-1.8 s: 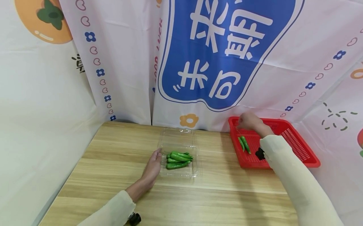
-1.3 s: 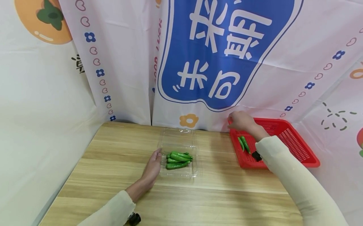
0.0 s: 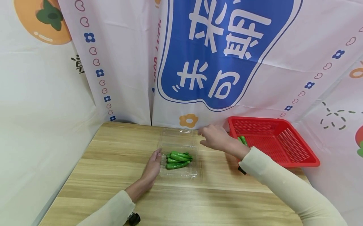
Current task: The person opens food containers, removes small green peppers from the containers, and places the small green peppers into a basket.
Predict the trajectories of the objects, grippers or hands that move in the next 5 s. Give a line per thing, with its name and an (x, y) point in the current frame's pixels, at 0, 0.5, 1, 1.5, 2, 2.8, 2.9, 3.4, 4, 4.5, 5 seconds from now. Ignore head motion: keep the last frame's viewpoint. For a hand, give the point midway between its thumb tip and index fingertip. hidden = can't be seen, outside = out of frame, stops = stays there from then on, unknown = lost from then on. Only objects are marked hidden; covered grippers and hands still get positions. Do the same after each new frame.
right hand: (195, 139) (187, 145) (181, 152) (178, 156) (177, 159) (174, 161) (173, 161) (173, 161) (172, 160) (171, 158) (172, 155)

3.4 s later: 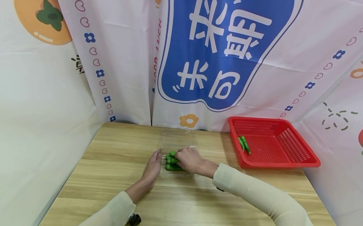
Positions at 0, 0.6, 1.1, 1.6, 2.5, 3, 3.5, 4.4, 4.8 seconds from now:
small green pepper: (175, 160) (174, 158) (174, 156) (175, 154) (189, 144) (198, 137) (208, 131) (223, 118) (230, 114)
right hand: (173, 161) (172, 160) (172, 158) (172, 156) (185, 148) (192, 140) (203, 136) (218, 123) (224, 119)

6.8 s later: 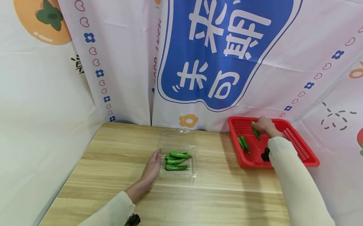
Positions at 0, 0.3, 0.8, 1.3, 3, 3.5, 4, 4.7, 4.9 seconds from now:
small green pepper: (256, 131) (255, 136) (253, 141) (252, 143) stops
right hand: (249, 128) (246, 131) (245, 136) (244, 139) (241, 138) (240, 133) (237, 131) (226, 125) (222, 125)

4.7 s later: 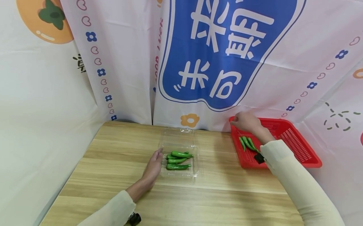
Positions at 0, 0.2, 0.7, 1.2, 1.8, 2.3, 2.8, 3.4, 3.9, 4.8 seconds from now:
right hand: (228, 125) (223, 125) (211, 129) (202, 135) (191, 144) (182, 151) (179, 160) (178, 165) (174, 168) (172, 170)

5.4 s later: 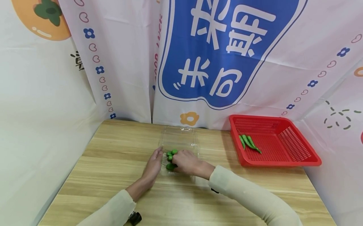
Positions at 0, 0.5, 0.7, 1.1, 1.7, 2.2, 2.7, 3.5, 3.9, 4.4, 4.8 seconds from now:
small green pepper: (171, 167) (172, 165) (172, 165) (173, 164) (173, 159) (174, 157) (177, 154) (187, 143) (193, 137) (200, 129) (206, 125)
right hand: (171, 168) (172, 166) (173, 166) (173, 166) (174, 163) (175, 160) (178, 157) (186, 147) (190, 140) (197, 133) (202, 130)

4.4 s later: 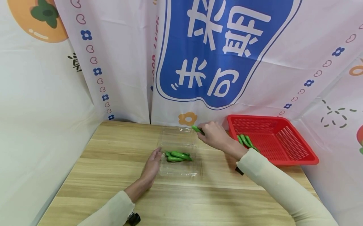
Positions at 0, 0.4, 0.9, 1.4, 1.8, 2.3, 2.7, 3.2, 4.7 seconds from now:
small green pepper: (197, 129) (203, 125) (215, 119) (223, 115) (234, 113) (249, 111) (258, 113) (262, 127) (255, 141)
right hand: (195, 134) (200, 130) (211, 124) (219, 119) (230, 117) (244, 116) (253, 120) (255, 126) (247, 139)

